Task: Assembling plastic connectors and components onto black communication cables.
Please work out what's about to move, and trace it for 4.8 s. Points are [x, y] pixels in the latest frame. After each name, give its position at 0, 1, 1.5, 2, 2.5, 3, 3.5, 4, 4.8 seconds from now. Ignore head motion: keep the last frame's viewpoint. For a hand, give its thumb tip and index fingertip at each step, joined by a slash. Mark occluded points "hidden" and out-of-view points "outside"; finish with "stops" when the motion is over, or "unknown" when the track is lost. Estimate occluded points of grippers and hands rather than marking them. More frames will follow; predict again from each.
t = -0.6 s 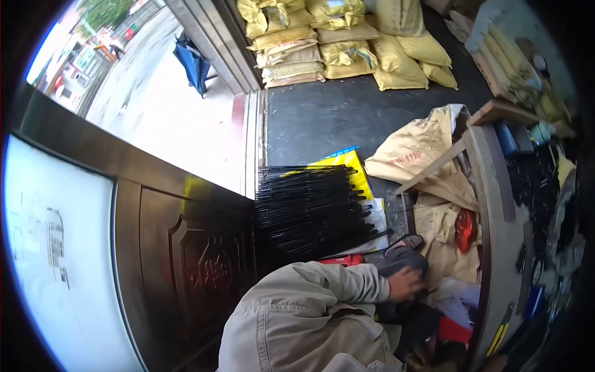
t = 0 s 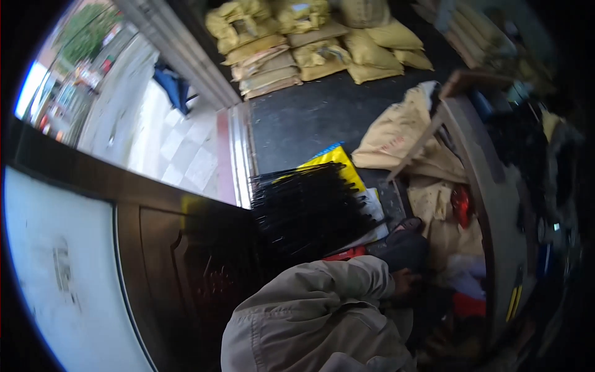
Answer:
bundle of thin black rods: hidden hidden hidden hidden hidden [559, 286] [545, 303] [551, 281] [544, 287]
left hand: [406, 296]/[412, 290] [501, 341]/[527, 324] [503, 346]/[523, 333] [503, 345]/[521, 332] [465, 355]/[474, 352] unknown
right hand: [527, 312]/[524, 311] [533, 323]/[529, 330] [535, 331]/[529, 337] unknown

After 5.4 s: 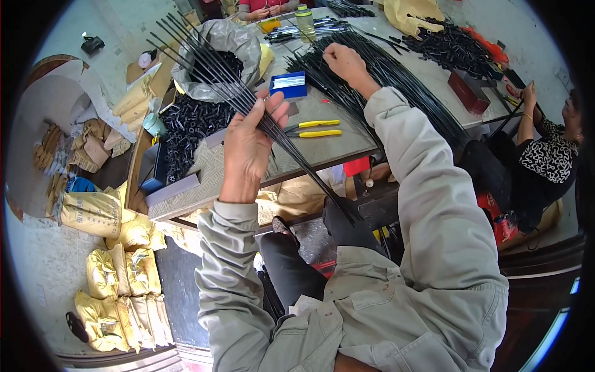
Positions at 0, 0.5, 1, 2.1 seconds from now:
bundle of thin black rods: [265, 121] [278, 96] [264, 109] [300, 123]
left hand: [258, 100]/[268, 93] [266, 72]/[273, 70] [257, 93]/[269, 79] [231, 151]/[226, 137]
right hand: [328, 52]/[332, 52] [284, 82]/[290, 75] [276, 111]/[280, 113] [300, 135]/[293, 138]

